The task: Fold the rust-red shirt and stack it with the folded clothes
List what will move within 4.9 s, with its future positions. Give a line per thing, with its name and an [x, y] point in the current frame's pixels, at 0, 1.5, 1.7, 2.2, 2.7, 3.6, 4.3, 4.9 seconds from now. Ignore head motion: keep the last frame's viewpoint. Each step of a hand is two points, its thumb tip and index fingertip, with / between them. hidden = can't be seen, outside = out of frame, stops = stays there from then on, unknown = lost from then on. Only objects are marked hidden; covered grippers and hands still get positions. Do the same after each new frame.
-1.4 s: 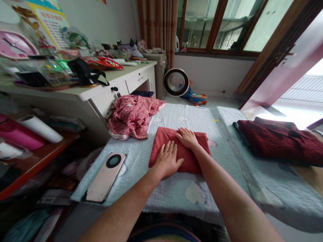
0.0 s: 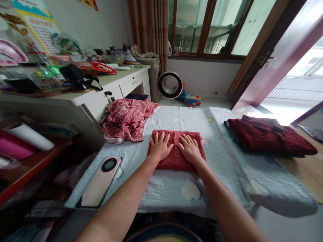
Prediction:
rust-red shirt: [176, 151] [176, 151] [176, 151] [181, 139] [180, 128] [178, 152] stops
left hand: [173, 145]/[169, 134] [161, 138]/[155, 134] [161, 138]/[156, 135] [161, 131]/[158, 122] [156, 133]/[156, 130] [151, 165]/[159, 149] [152, 159]/[159, 162] [192, 162]/[190, 147]
right hand: [178, 144]/[180, 137] [196, 143]/[200, 138] [194, 143]/[195, 142] [203, 137]/[201, 133] [200, 137]/[202, 133] [207, 164]/[199, 153] [207, 164]/[202, 162] [209, 168]/[205, 165]

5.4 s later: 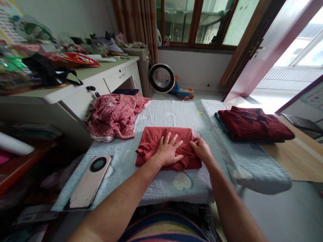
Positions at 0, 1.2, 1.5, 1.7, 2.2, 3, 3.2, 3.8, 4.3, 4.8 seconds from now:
right hand: [191, 141]/[192, 142] [179, 140]/[183, 131] [183, 139]/[187, 132] [178, 134]/[179, 125] [171, 137]/[169, 130] [168, 139]/[168, 131] stops

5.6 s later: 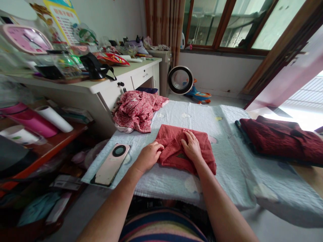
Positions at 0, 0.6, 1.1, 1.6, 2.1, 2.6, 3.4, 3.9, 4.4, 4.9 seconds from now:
left hand: [160, 151]/[165, 151] [164, 156]/[162, 157] [163, 151]/[162, 154] [160, 147]/[158, 149] [175, 146]/[171, 135] [158, 140]/[157, 132] [156, 148]/[157, 139] [168, 132]/[173, 129] [176, 142]/[175, 132] [172, 134]/[172, 128]

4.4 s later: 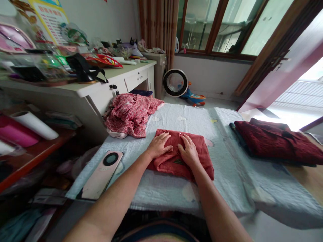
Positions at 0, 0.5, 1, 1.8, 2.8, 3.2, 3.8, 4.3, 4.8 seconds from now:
left hand: [172, 147]/[171, 136] [168, 138]/[168, 132] [160, 132]/[163, 129] [179, 143]/[181, 135] unknown
right hand: [179, 144]/[180, 136] [179, 144]/[180, 137] [179, 145]/[180, 137] [181, 144]/[184, 136] [183, 143]/[191, 138] [182, 141]/[183, 134] [182, 140]/[186, 135] [186, 139]/[190, 135] [189, 140]/[192, 134]

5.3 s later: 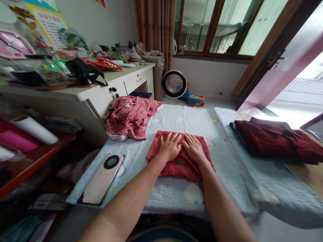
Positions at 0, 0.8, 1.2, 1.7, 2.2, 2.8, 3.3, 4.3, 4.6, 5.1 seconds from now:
right hand: [183, 142]/[185, 135] [189, 141]/[193, 137] [187, 142]/[185, 138] [184, 142]/[188, 136] [188, 141]/[194, 136] [185, 143]/[186, 136] [184, 142]/[188, 136] [187, 140]/[192, 136] [187, 140]/[193, 136] [190, 140]/[196, 137]

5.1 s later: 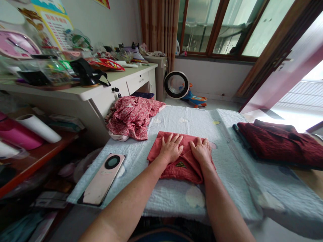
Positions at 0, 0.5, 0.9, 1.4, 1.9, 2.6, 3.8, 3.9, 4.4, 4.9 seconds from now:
right hand: [191, 142]/[198, 139] [185, 144]/[186, 137] [188, 142]/[191, 137] [189, 142]/[191, 137] [185, 143]/[187, 136] [187, 142]/[190, 137] unknown

